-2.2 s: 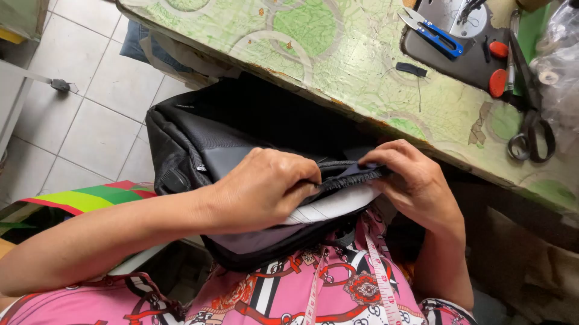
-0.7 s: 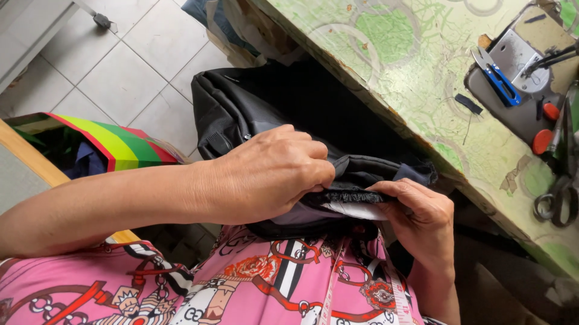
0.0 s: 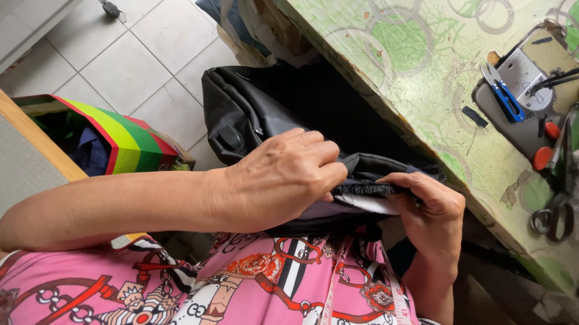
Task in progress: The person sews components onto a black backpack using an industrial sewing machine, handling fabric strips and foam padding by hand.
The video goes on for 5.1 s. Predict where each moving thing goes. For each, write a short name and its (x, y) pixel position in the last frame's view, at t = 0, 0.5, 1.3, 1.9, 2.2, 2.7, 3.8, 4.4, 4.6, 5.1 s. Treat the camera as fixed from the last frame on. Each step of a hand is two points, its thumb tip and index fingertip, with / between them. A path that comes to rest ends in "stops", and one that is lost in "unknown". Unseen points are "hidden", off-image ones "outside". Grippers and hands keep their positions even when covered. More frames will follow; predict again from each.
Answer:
black backpack: (299, 140) (297, 143) (302, 146) (298, 144) (294, 141) (290, 137) (377, 42) (375, 35) stops
left hand: (332, 197)/(320, 183) (315, 154)/(310, 167) (308, 167)/(301, 164) (299, 145)/(300, 143) (295, 137)/(292, 142) (288, 122)/(289, 121) unknown
right hand: (392, 189)/(381, 184) (388, 171)/(384, 166) (389, 172)/(380, 166) (374, 162)/(373, 159) (368, 159)/(369, 152) (363, 145)/(362, 139) (446, 101)/(456, 91) (451, 150)/(461, 151) (439, 149)/(443, 147) (512, 153)/(521, 138)

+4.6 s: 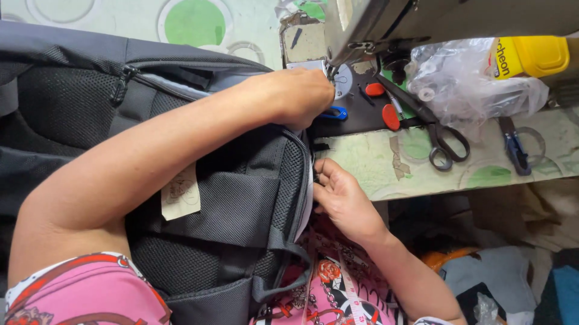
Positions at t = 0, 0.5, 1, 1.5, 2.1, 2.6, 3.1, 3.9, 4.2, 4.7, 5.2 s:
black backpack: (158, 176) (160, 167) (161, 169) (157, 165) (162, 163) (155, 154) (147, 162) (135, 156) (138, 149) (145, 145) (115, 176)
blue thread snips: (333, 112) (333, 112) (355, 97) (358, 105) stops
left hand: (308, 113)/(308, 116) (310, 112)/(310, 115) (321, 108)/(314, 114) (321, 107)/(314, 114) (312, 101)/(322, 92) (320, 171)/(288, 141) (299, 149)/(277, 138) (288, 128)/(278, 104) (289, 118)/(281, 99) (295, 103)/(282, 89) (286, 98)/(276, 72)
right hand: (299, 185)/(302, 175) (344, 138)/(338, 122) (364, 123)/(359, 114) (314, 141)/(313, 136) (316, 140)/(310, 133) (321, 142)/(308, 129) (321, 140)/(303, 125) (317, 140)/(302, 129) (317, 139)/(306, 130) (322, 134)/(312, 126) (324, 126)/(319, 125)

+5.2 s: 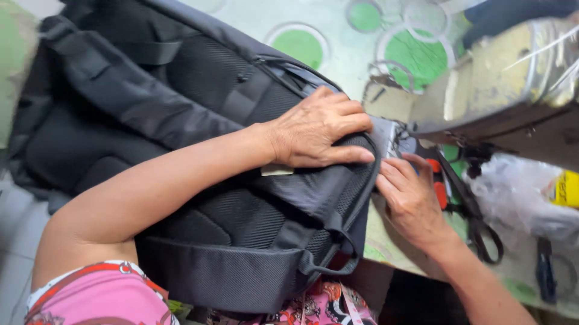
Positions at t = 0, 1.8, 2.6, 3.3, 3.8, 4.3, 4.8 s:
black backpack: (190, 158) (237, 153) (227, 149) (250, 144) (256, 141) stops
left hand: (369, 154)/(366, 127) (239, 107)/(229, 94) (394, 207)/(363, 186) (387, 208)/(376, 180) (387, 209)/(365, 175) (385, 198)/(366, 171) (387, 193)/(368, 169)
right hand: (380, 184)/(374, 181) (398, 193)/(421, 167) (395, 187)/(386, 181) (397, 185)/(386, 180) (397, 186)/(386, 174) (410, 191)/(387, 174) (407, 191)/(386, 172)

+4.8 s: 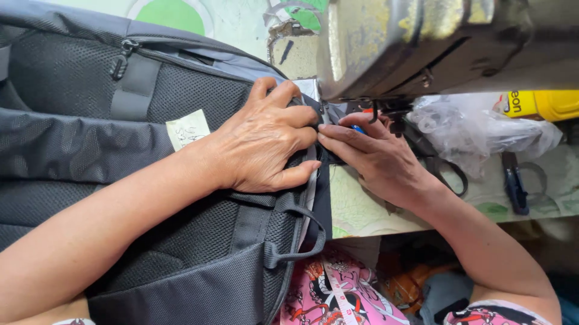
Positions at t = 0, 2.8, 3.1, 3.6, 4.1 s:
left hand: (320, 168)/(296, 146) (320, 165)/(293, 145) (319, 163)/(295, 144) (321, 159)/(300, 140) (324, 152)/(302, 133)
right hand: (352, 149)/(323, 137) (380, 168)/(346, 146) (335, 153)/(320, 135) (336, 146)/(321, 133) (341, 147)/(323, 129)

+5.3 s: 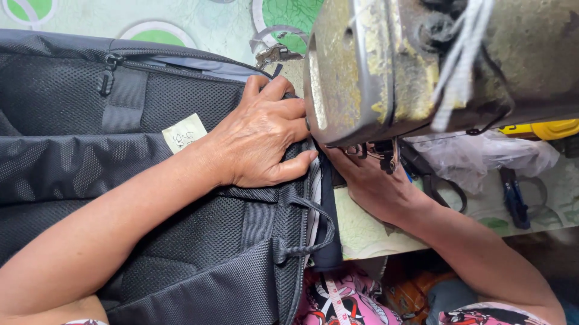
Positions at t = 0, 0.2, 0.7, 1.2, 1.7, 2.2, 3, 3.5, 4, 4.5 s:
black backpack: (149, 172) (153, 171) (155, 175) (157, 179) (157, 179) (158, 183) (159, 191) (161, 188) (162, 189) (162, 200)
left hand: (316, 156)/(292, 140) (313, 153)/(294, 137) (314, 153)/(288, 137) (316, 150)/(288, 138) (314, 146)/(293, 135) (315, 147)/(289, 136) (313, 146)/(288, 136) (314, 144)/(289, 134) (314, 142)/(291, 135) (316, 149)/(298, 138)
right hand: (352, 172)/(322, 141) (352, 167)/(320, 138) (353, 157)/(323, 138) (356, 161)/(325, 136) (356, 166)/(324, 133) (353, 158)/(324, 133) (442, 156)/(419, 140) unknown

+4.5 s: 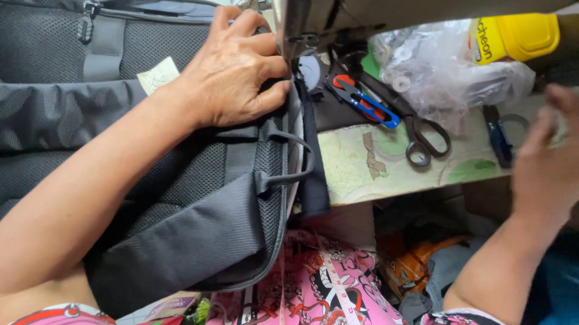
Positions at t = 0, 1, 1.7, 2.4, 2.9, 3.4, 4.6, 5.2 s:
black backpack: (140, 135) (141, 153) (144, 160) (151, 154) (147, 153) (142, 145) (144, 146) (148, 151)
left hand: (291, 85)/(274, 79) (292, 111)/(279, 94) (294, 198)/(276, 185) (287, 162)/(275, 169) (273, 161)/(278, 167) (274, 147)/(272, 158) (308, 204)/(282, 191) (294, 173)/(281, 157)
right hand: (551, 112)/(552, 91) (331, 111)/(311, 105) (320, 142)/(336, 140) (379, 190)/(373, 180) (299, 200)/(287, 187) (295, 194)/(285, 185) (311, 194)/(301, 183) (314, 192)/(311, 174)

